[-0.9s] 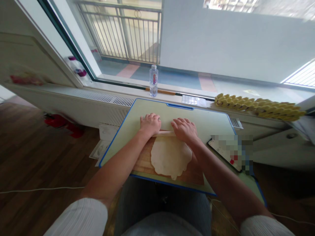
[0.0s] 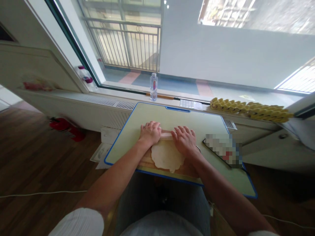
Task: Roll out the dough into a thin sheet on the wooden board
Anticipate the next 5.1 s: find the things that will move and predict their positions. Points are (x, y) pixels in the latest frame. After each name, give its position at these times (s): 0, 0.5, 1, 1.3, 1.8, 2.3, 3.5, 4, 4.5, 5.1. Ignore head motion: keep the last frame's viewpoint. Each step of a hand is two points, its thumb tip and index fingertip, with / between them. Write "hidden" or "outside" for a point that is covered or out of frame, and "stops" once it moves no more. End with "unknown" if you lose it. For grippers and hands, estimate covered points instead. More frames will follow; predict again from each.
wooden rolling pin: (167, 134) (169, 146) (170, 158) (171, 152) (177, 154) (178, 143) (180, 150) (181, 147) (181, 140) (180, 139)
left hand: (159, 128)/(160, 125) (161, 142)/(161, 136) (158, 159)/(158, 146) (159, 152)/(159, 145) (170, 156)/(170, 143) (173, 137)/(172, 130) (175, 160)/(174, 145) (176, 153)/(175, 140) (178, 140)/(177, 131) (177, 138)/(175, 130)
right hand: (173, 132)/(174, 128) (175, 151)/(179, 140) (180, 169)/(183, 154) (181, 159)/(183, 150) (189, 162)/(191, 152) (188, 141)/(190, 134) (184, 152)/(191, 141) (183, 161)/(188, 147) (181, 144)/(187, 133) (181, 142)/(186, 132)

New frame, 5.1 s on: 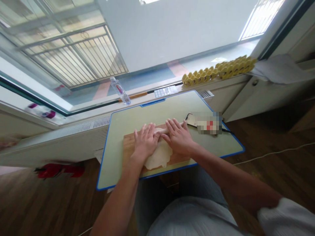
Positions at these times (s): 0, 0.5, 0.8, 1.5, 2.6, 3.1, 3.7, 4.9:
wooden rolling pin: (162, 132) (165, 141) (163, 134) (164, 138) (162, 135) (163, 140) (162, 127) (162, 136)
left hand: (158, 133)/(155, 125) (165, 156)/(159, 141) (160, 138)/(156, 129) (165, 150)/(158, 137) (160, 139)/(155, 130) (164, 150)/(157, 137) (156, 124)/(153, 120) (159, 142)/(153, 132)
right hand: (163, 134)/(166, 122) (169, 156)/(172, 138) (164, 140)/(167, 126) (169, 150)/(170, 134) (167, 140)/(167, 127) (171, 150)/(169, 133) (162, 126)/(165, 117) (167, 140)/(168, 128)

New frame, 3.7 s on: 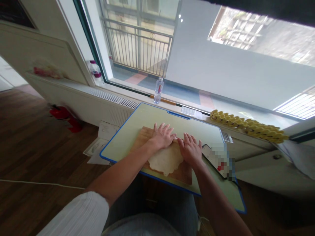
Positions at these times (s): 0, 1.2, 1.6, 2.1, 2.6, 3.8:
wooden rolling pin: (178, 140) (176, 147) (175, 148) (175, 142) (175, 148) (174, 152)
left hand: (176, 134)/(173, 129) (172, 150)/(170, 139) (171, 151)/(169, 140) (172, 143)/(171, 134) (171, 152)/(170, 140) (169, 157)/(170, 145)
right hand: (179, 139)/(184, 133) (179, 154)/(183, 144) (179, 154)/(182, 144) (179, 145)/(182, 138) (179, 154)/(183, 144) (175, 171)/(183, 156)

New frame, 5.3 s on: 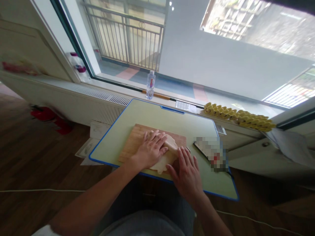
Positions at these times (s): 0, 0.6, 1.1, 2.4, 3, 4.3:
left hand: (167, 148)/(168, 137) (172, 140)/(172, 133) (165, 150)/(166, 139) (169, 144)/(170, 135) (167, 151)/(167, 138) (167, 147)/(169, 137)
right hand: (169, 164)/(178, 149) (174, 150)/(182, 140) (167, 166)/(177, 150) (173, 151)/(180, 141) (169, 160)/(178, 146) (173, 154)/(179, 143)

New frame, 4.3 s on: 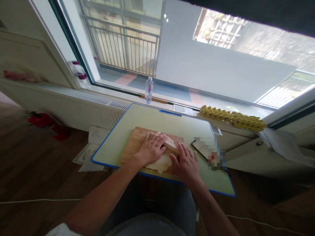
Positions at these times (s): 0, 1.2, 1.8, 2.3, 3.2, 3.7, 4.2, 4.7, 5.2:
left hand: (166, 147)/(168, 139) (161, 157)/(164, 144) (164, 154)/(165, 142) (165, 152)/(166, 140) (168, 148)/(168, 135) (162, 163)/(161, 146) (166, 158)/(164, 141) (168, 150)/(166, 136) (164, 164)/(162, 145)
right hand: (172, 154)/(178, 144) (168, 166)/(175, 151) (170, 161)/(176, 148) (170, 157)/(177, 145) (172, 149)/(178, 140) (168, 165)/(175, 151) (169, 158)/(176, 145) (171, 146)/(177, 138) (168, 168)/(174, 152)

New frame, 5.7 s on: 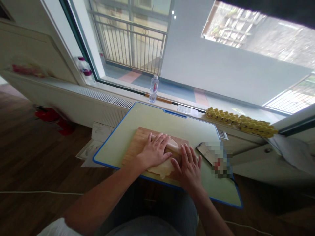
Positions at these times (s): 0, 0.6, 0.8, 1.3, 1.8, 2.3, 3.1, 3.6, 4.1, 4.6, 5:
left hand: (172, 153)/(171, 137) (171, 149)/(170, 135) (170, 154)/(169, 138) (172, 150)/(170, 135) (169, 157)/(168, 141) (170, 152)/(169, 138) (169, 154)/(168, 140) (169, 155)/(168, 140) (168, 160)/(167, 143) (168, 160)/(167, 143) (170, 154)/(168, 138)
right hand: (174, 158)/(181, 145) (173, 152)/(181, 141) (172, 160)/(180, 146) (173, 154)/(180, 142) (170, 167)/(180, 151) (171, 161)/(180, 146) (170, 163)/(180, 148) (170, 163)/(180, 148) (170, 168)/(180, 151) (170, 167)/(180, 150) (170, 156)/(180, 143)

